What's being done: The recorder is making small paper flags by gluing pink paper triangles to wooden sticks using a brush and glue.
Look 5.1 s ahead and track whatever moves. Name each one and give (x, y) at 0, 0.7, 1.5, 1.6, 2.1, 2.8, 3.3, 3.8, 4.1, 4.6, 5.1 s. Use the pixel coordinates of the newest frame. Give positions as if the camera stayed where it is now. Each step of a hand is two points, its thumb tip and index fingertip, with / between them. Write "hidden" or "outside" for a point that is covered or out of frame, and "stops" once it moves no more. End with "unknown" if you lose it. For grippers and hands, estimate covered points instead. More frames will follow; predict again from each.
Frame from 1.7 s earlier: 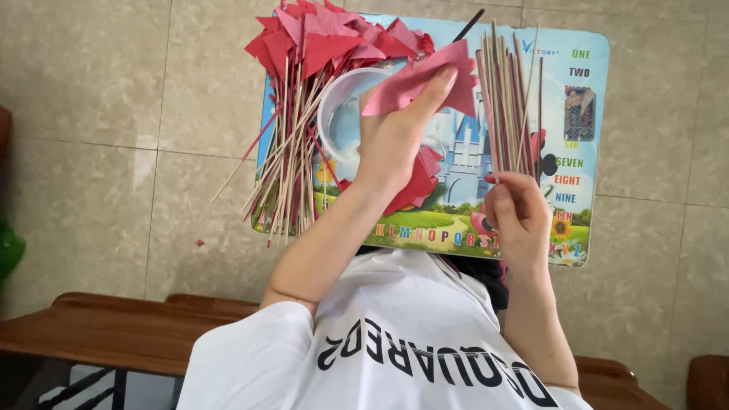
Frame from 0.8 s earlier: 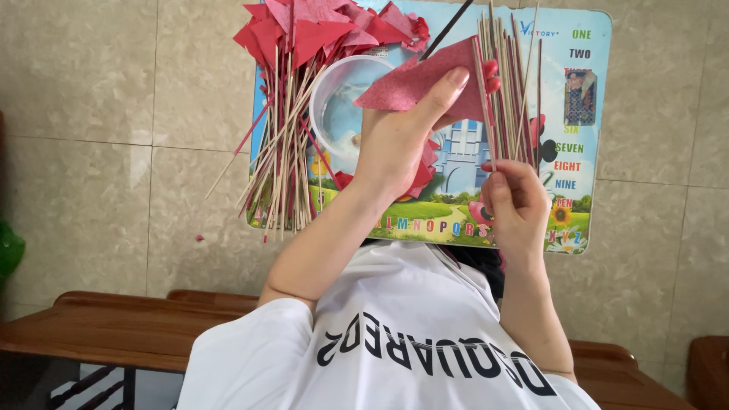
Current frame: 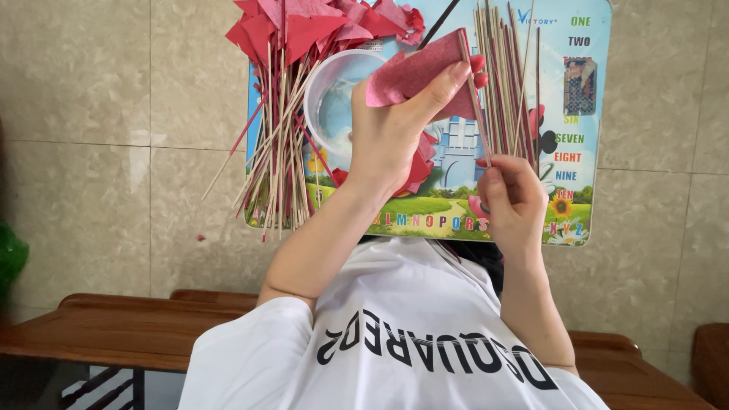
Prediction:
pink paper triangle: (428, 77) (428, 81) (427, 85) (427, 84) (430, 80) (434, 84) (444, 92) (459, 99) (470, 111) (465, 117) (463, 120)
thin red-dyed wooden stick: (484, 142) (483, 145) (476, 148) (478, 145) (480, 140) (485, 153) (491, 156) (511, 113) (524, 120) (543, 123) (561, 115)
left hand: (459, 75)/(460, 55) (458, 80)/(468, 62) (458, 68)/(458, 68) (454, 65)/(459, 57) (456, 58)/(462, 56) (461, 75)/(464, 59) (472, 83)/(475, 70) (433, 61)/(446, 20) (480, 132)/(474, 102) (490, 124)/(481, 114) (483, 114)/(484, 103)
right hand: (491, 172)/(486, 164) (486, 153)/(484, 118) (479, 157)/(477, 127) (482, 155)/(479, 125) (481, 147)/(484, 121) (497, 113)/(484, 104) (495, 109)/(490, 103) (512, 109)/(510, 107) (496, 120)/(501, 105) (505, 119)/(513, 110) (514, 116)/(514, 104)

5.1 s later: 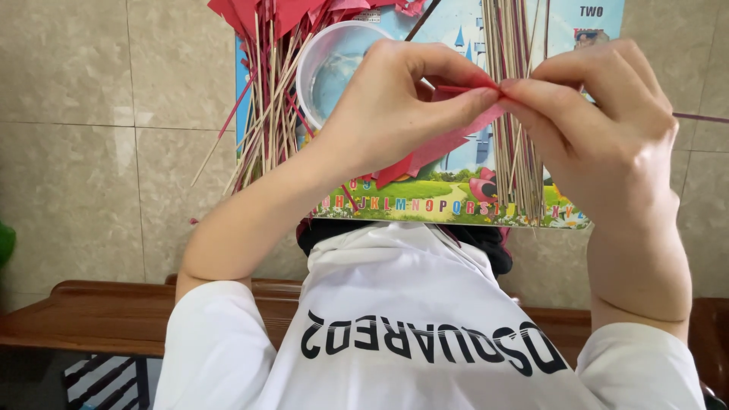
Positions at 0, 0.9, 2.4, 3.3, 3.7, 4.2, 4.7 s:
thin red-dyed wooden stick: (569, 102) (571, 109) (643, 125) (642, 130) (642, 121) (630, 120) (641, 132)
left hand: (486, 102)/(487, 89) (469, 104)/(473, 78) (461, 108)/(472, 79) (459, 122)/(477, 79) (456, 123)/(475, 85) stops
right hand: (518, 104)/(519, 91) (531, 113)/(538, 100) (510, 110)/(504, 87) (499, 108)/(501, 93) (502, 112)/(506, 93) (496, 111)/(501, 95) (502, 115)/(507, 100)

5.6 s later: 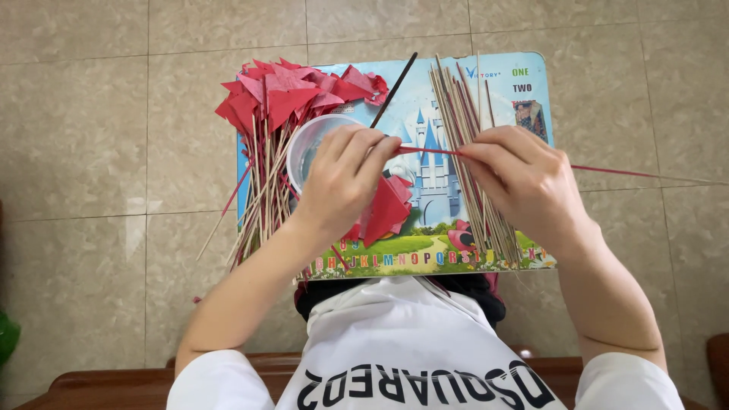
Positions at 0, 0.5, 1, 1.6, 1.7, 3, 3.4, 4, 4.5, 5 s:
pink paper triangle: (403, 150) (396, 147) hidden hidden hidden (384, 163) (397, 173) (361, 180) (359, 177) (340, 64)
thin red-dyed wooden stick: (573, 166) (578, 166) (554, 169) (546, 169) (546, 168) (565, 169) (540, 176) (492, 170) (486, 166) (423, 131)
left hand: (385, 166)/(393, 139) (376, 157)/(386, 132) (408, 190)/(427, 155) (408, 180)/(420, 158) (408, 175)/(420, 148) (390, 169)/(391, 142) (393, 175)/(386, 160) (377, 179)/(380, 159) (382, 180)/(383, 165) (409, 169)/(414, 153)
right hand: (466, 163)/(465, 151) (471, 160)/(470, 150) (444, 172)/(447, 162) (439, 177)/(438, 164) (438, 178)/(436, 163) (456, 173)/(456, 160) (456, 177)/(454, 156) (482, 175)/(482, 161) (485, 171)/(486, 159) (438, 164)/(437, 138)

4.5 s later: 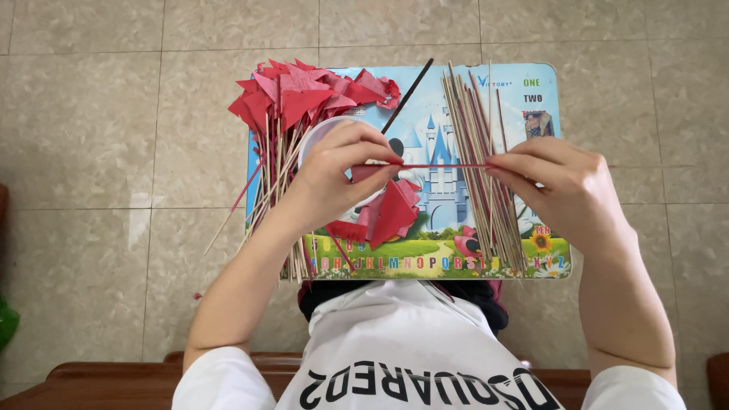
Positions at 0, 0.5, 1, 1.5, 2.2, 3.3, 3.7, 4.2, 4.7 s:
pink paper triangle: (371, 172) (356, 62) (263, 109) (287, 98) (282, 98) (296, 78) stops
thin red-dyed wooden stick: (496, 166) (433, 131) (284, 181) (297, 166) (266, 176) hidden hidden hidden hidden
thin pale wooden stick: (490, 106) (490, 106) (490, 106) (490, 106) (490, 106) (490, 106) (490, 106) (498, 105) (506, 104)
left hand: (393, 177)/(395, 162) (418, 168)/(423, 153) (275, 166)/(282, 153) (297, 137)/(301, 125) (270, 130)/(263, 120) (372, 184)/(370, 167) (412, 211)/(413, 195) (424, 224)/(422, 212) (424, 221)/(424, 212)
right hand: (494, 172)/(495, 160) (447, 164)/(447, 139) (433, 184)/(431, 157) (434, 192)/(431, 170) (434, 196)/(427, 176) (612, 269)/(570, 252) (595, 212)/(572, 202) (500, 113)/(505, 117) (506, 119)/(513, 122)

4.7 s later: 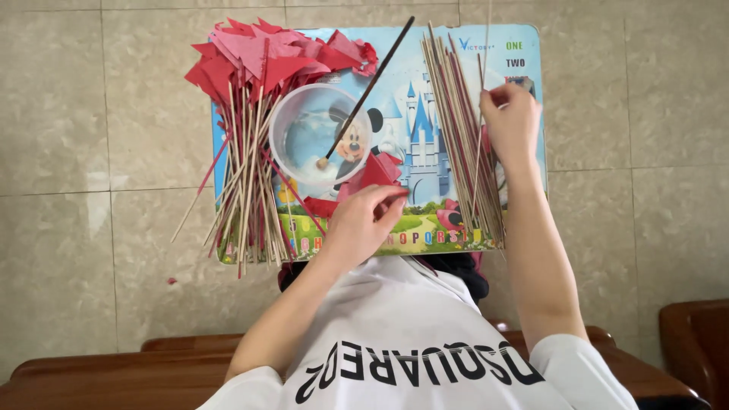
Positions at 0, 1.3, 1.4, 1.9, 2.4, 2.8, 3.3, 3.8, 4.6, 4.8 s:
thin pale wooden stick: (484, 77) (298, 161) stops
long dark-handled glue brush: (369, 89) (442, 170) (434, 174) (406, 188) (414, 173) (429, 146) (418, 168) (415, 173) (423, 157) (417, 170)
left hand: (403, 206)/(402, 196) (297, 168)/(292, 162) (302, 168)/(297, 164) (302, 169)/(298, 164) (304, 170)/(299, 165) (306, 171)/(301, 166) (304, 171)/(299, 163) stops
right hand: (484, 93)/(490, 97) (457, 166)/(444, 163) (456, 172)/(441, 160) (423, 188)/(410, 175) (432, 176)/(420, 165) (448, 151)/(436, 133) (432, 172)/(424, 161) (427, 181)/(414, 169) (440, 163)/(427, 155) (429, 162)/(425, 160)

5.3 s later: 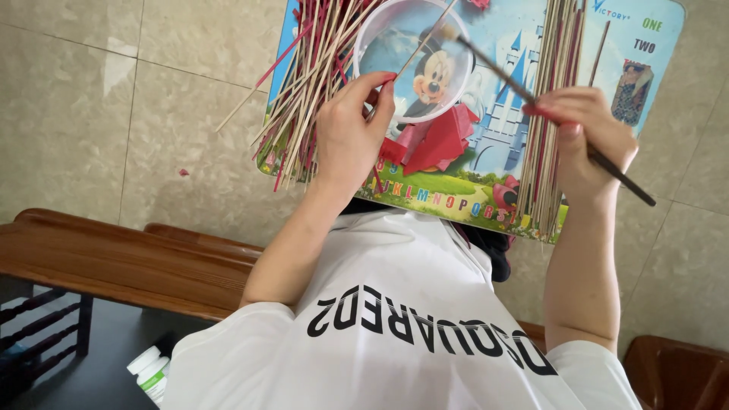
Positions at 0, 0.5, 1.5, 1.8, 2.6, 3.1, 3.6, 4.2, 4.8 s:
long dark-handled glue brush: (547, 115) (559, 88) (556, 110) (542, 115) (562, 97) (571, 109) (590, 94) (586, 99) (551, 116)
right hand: (557, 122)/(539, 111) (567, 110)/(567, 86) (556, 129)/(552, 110) (544, 126)/(537, 119) (574, 119)/(566, 99) (581, 122)/(580, 102) (594, 112)/(586, 92) (604, 106)/(595, 89) (570, 122)/(559, 110)

